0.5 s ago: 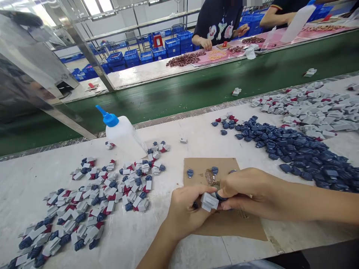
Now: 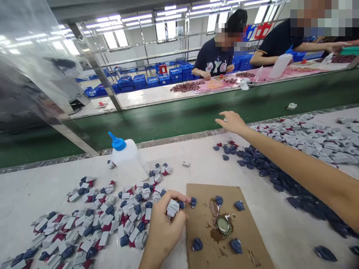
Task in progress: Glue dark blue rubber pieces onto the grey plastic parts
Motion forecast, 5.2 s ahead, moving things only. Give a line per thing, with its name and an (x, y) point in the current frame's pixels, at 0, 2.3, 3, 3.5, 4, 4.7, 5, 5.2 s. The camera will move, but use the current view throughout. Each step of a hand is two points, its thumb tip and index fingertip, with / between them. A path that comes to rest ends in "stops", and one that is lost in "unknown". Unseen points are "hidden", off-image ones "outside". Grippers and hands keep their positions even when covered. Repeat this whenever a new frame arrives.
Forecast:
grey plastic part: hidden (199, 204) (194, 196) (200, 208) (200, 211) hidden hidden hidden
dark blue rubber piece: hidden hidden (223, 224) (218, 202) (212, 206) hidden hidden hidden
grey plastic part: (292, 106) (292, 106) (292, 106) (292, 106) (292, 106) (215, 119) (208, 122) (203, 195)
left hand: (180, 212)/(187, 205) (205, 204)/(196, 195) (197, 201)/(192, 192) (212, 212)/(204, 205) (212, 215)/(205, 209) (162, 207)/(169, 206) (171, 205)/(175, 191) (206, 208)/(199, 196)
right hand: (215, 122)/(216, 120) (283, 203)/(283, 203) (231, 227)/(222, 226) (218, 204)/(214, 198) (209, 210)/(208, 206) (206, 117)/(208, 114) (205, 125)/(204, 119) (204, 193)/(194, 181)

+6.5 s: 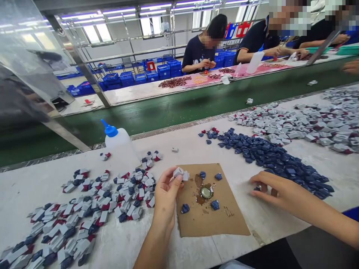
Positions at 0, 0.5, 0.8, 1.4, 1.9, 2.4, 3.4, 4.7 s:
dark blue rubber piece: (258, 188) (247, 189) (244, 189) (219, 175) (208, 180) (207, 184) (193, 175) hidden
grey plastic part: (250, 101) (250, 101) (250, 101) (250, 101) (250, 101) (250, 101) (250, 101) (182, 120)
left hand: (182, 173)/(177, 168) (180, 170)/(174, 173) (180, 170)/(174, 173) (182, 171)/(179, 168) (186, 173)/(182, 170) (188, 174)/(183, 169) (195, 180)/(187, 179) (154, 178)/(155, 172)
right hand: (253, 191)/(251, 188) (256, 197)/(243, 187) (248, 194)/(243, 194) (226, 185)/(211, 180) (216, 186)/(209, 185) (211, 190)/(211, 191) (199, 185)/(204, 183) (181, 124)/(181, 118)

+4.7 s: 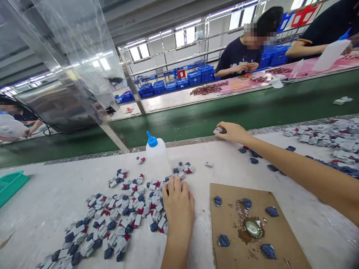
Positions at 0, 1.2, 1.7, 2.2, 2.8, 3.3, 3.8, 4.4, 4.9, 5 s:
grey plastic part: (218, 131) (303, 221) (280, 206) (272, 204) (256, 194) (247, 184) (245, 183) (237, 179) stops
dark blue rubber piece: hidden hidden hidden (349, 218) (280, 230) (262, 214) (265, 208) (271, 219) (255, 223) (250, 224)
left hand: (186, 191)/(186, 185) (263, 196)/(247, 198) (242, 191)/(248, 198) (250, 185)/(251, 198) (256, 200)/(250, 196) (245, 190)/(236, 175) (243, 184)/(231, 175) (238, 183)/(230, 174) (236, 181)/(221, 171) (236, 181)/(224, 172)
right hand: (216, 134)/(216, 128) (292, 214)/(276, 185) outside (343, 220)/(343, 223) (286, 232)/(273, 228) (283, 231)/(260, 222) (280, 217)/(268, 218) (273, 223)/(267, 224) (262, 225)/(266, 234) (260, 226)/(266, 236)

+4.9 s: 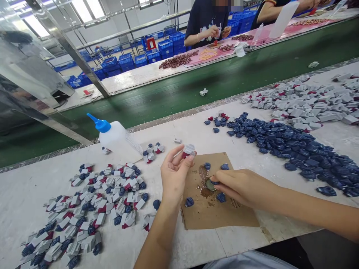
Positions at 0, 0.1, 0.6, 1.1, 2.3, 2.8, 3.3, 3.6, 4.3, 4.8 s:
grey plastic part: (189, 151) (189, 151) (198, 154) (201, 157) (153, 173) stops
dark blue rubber piece: (215, 182) (212, 184) (212, 155) (212, 159) (150, 168) stops
grey plastic part: (204, 92) (204, 92) (204, 92) (204, 92) (181, 147) (205, 158) (196, 155) (194, 155) (198, 159) (205, 162)
dark blue rubber piece: hidden hidden hidden hidden hidden hidden hidden (241, 187) (216, 169) (218, 159)
left hand: (193, 153)/(183, 146) (193, 153)/(185, 147) (202, 157)/(196, 155) (207, 161)/(198, 161) (176, 147)/(184, 144) (207, 159)/(195, 154) (201, 158)/(191, 156) (200, 157)/(191, 156) (207, 162)/(196, 159) (214, 167)/(203, 163)
right hand: (217, 183)/(220, 189) (216, 184)/(220, 191) (214, 159)/(212, 154) (209, 160)/(215, 160) (183, 152)/(175, 140) (280, 161)/(275, 158) (281, 164)/(276, 170) (249, 187)/(231, 187) (218, 173)/(214, 172) (219, 163)/(218, 160)

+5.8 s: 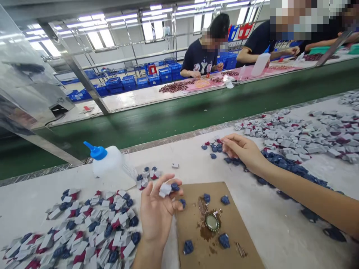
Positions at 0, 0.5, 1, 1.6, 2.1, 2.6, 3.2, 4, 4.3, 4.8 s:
grey plastic part: (165, 190) hidden hidden hidden hidden (167, 203) stops
dark blue rubber piece: (175, 187) hidden hidden hidden hidden (168, 196) stops
grey plastic part: hidden hidden hidden hidden (305, 142) (252, 207) (198, 236) (192, 237) (187, 241) (199, 252)
dark blue rubber piece: hidden hidden hidden hidden (300, 125) (269, 176) (235, 214) (227, 222) (214, 220) (219, 229)
right hand: (224, 138)/(221, 143) (261, 155)/(261, 147) (280, 173)/(276, 173) (271, 143)/(267, 145) (302, 114)/(292, 123) (273, 180)/(259, 164) (236, 223)/(226, 210) (230, 230)/(217, 222) (219, 223)/(208, 221) (219, 233)/(214, 224)

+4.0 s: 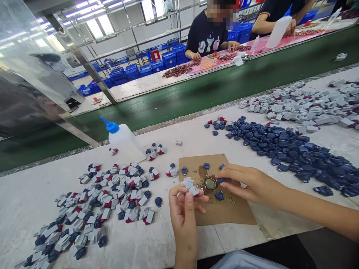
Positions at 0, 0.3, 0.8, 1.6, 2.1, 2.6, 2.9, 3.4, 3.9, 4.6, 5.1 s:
grey plastic part: (190, 186) (187, 191) (196, 196) (208, 212) hidden hidden hidden hidden hidden hidden hidden
dark blue rubber piece: (221, 179) (211, 180) (212, 179) (218, 208) hidden hidden hidden hidden hidden hidden hidden
grey plastic part: hidden hidden hidden hidden hidden hidden hidden (298, 109) (183, 200) (197, 199) (207, 195)
dark blue rubber piece: hidden hidden hidden hidden hidden hidden hidden (305, 179) (222, 184) (214, 180) (216, 190)
left hand: (189, 191)/(186, 190) (192, 190)/(187, 185) (206, 195)/(198, 192) (222, 215)/(217, 208) (164, 199)/(154, 184) (206, 183)/(211, 167) (323, 111)/(308, 117) (307, 101)/(305, 106) (182, 202)/(179, 195) (202, 202)/(195, 195) (214, 197)/(204, 193)
right hand: (223, 184)/(213, 180) (215, 181)/(206, 181) (211, 181)/(209, 177) (215, 217)/(219, 213) (272, 159)/(274, 154) (286, 165)/(275, 164) (275, 163)/(273, 166) (306, 178)/(286, 174) (225, 188)/(213, 182) (214, 182)/(205, 177) (214, 193)/(213, 189)

